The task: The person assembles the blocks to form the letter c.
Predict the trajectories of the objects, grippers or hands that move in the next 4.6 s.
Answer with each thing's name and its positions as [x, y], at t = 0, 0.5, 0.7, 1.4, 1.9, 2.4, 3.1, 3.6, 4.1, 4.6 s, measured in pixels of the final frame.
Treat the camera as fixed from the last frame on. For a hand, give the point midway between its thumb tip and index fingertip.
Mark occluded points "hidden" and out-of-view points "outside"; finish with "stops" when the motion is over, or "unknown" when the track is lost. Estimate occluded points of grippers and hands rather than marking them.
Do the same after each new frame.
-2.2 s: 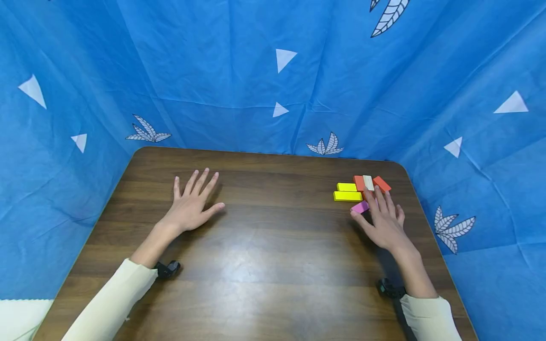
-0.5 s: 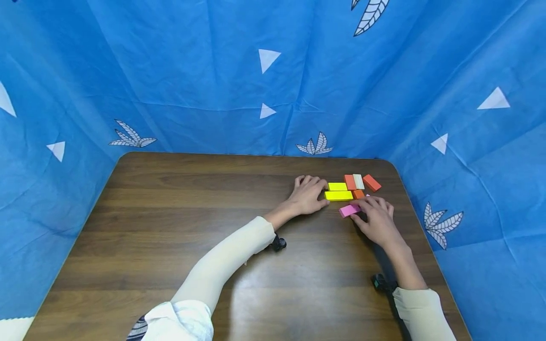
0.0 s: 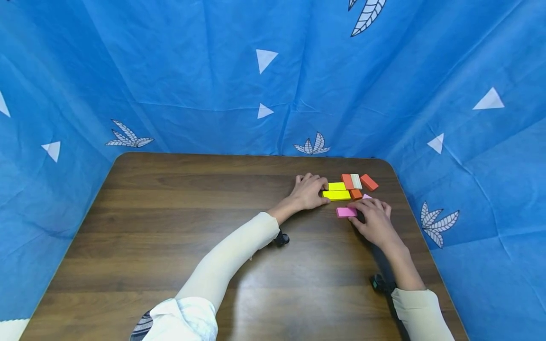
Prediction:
long yellow block: [336, 195] [333, 194] [325, 194] [276, 190] [244, 191] [231, 195] [230, 202] stops
bright pink block: [346, 212] [346, 211] [346, 211] [331, 205] [310, 200] [291, 195] [277, 189] [268, 186] [257, 184] [247, 183]
left hand: [329, 196] [325, 195] [317, 194] [267, 192] [235, 195] [222, 200] [226, 212] [232, 206] stops
right hand: [350, 214] [351, 215] [351, 213] [336, 208] [314, 203] [294, 197] [279, 191] [269, 186] [257, 183] [247, 182]

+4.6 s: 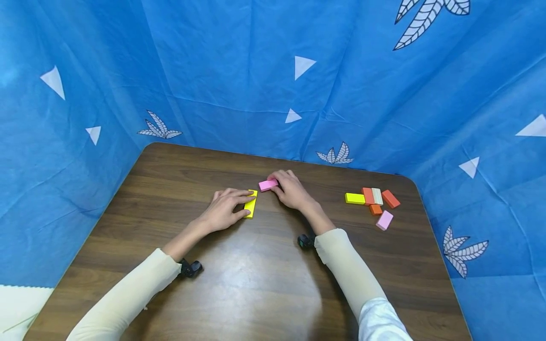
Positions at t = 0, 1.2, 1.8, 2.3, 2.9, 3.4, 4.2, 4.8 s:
short yellow block: [355, 198] [355, 198] [355, 198] [355, 198] [355, 198] [354, 193] [330, 188] [317, 186]
right hand: [269, 184] [267, 181] [331, 195] [362, 199] [360, 199] [359, 195] [334, 189] [320, 187]

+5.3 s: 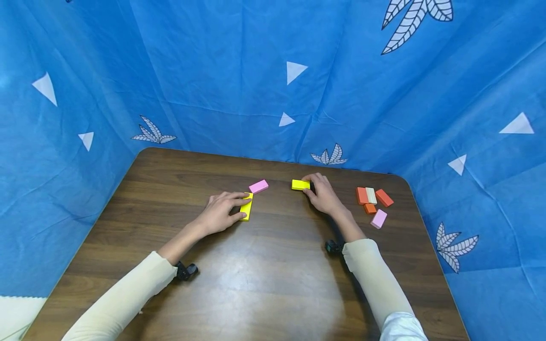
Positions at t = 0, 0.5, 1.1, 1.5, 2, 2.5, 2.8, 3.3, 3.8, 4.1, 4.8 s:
short yellow block: [300, 185] [292, 184] [281, 183] [278, 182] stops
right hand: [304, 185] [295, 184] [284, 183] [280, 182] [279, 182] [278, 182] [286, 182] [339, 187] [365, 195] [365, 196] [361, 199]

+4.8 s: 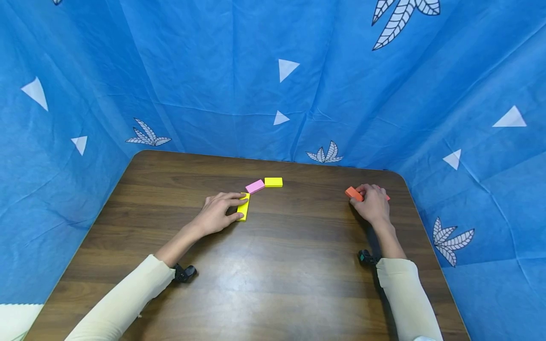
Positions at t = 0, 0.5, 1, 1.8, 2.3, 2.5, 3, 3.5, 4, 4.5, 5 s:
orange rectangular block: [354, 194] [346, 191] [336, 190] [314, 186] [306, 185] [302, 185] [295, 185] stops
right hand: [357, 196] [349, 194] [338, 191] [316, 187] [307, 187] [302, 187] [295, 186] [293, 186] [292, 186] [291, 186] [318, 186]

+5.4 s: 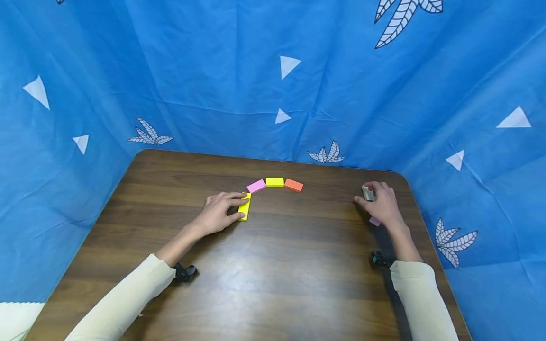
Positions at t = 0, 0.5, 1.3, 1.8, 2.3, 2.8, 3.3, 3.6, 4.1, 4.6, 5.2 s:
cream block: [369, 193] [368, 192] [364, 190] [357, 192] [348, 197] [338, 202] [325, 205] [318, 207] [306, 209] [288, 216] [266, 225]
right hand: [362, 192] [371, 195] [368, 193] [360, 196] [352, 200] [340, 205] [328, 209] [320, 211] [308, 213] [289, 220] [266, 228]

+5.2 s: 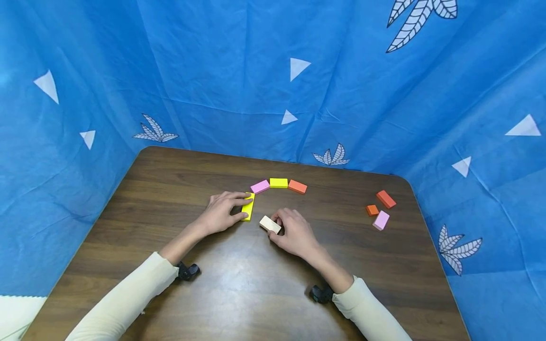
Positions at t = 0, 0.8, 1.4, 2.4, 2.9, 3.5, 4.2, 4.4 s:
cream block: [270, 225] [252, 231] stops
right hand: [270, 229] [252, 235] [251, 234] [273, 229] [348, 215] [385, 214] stops

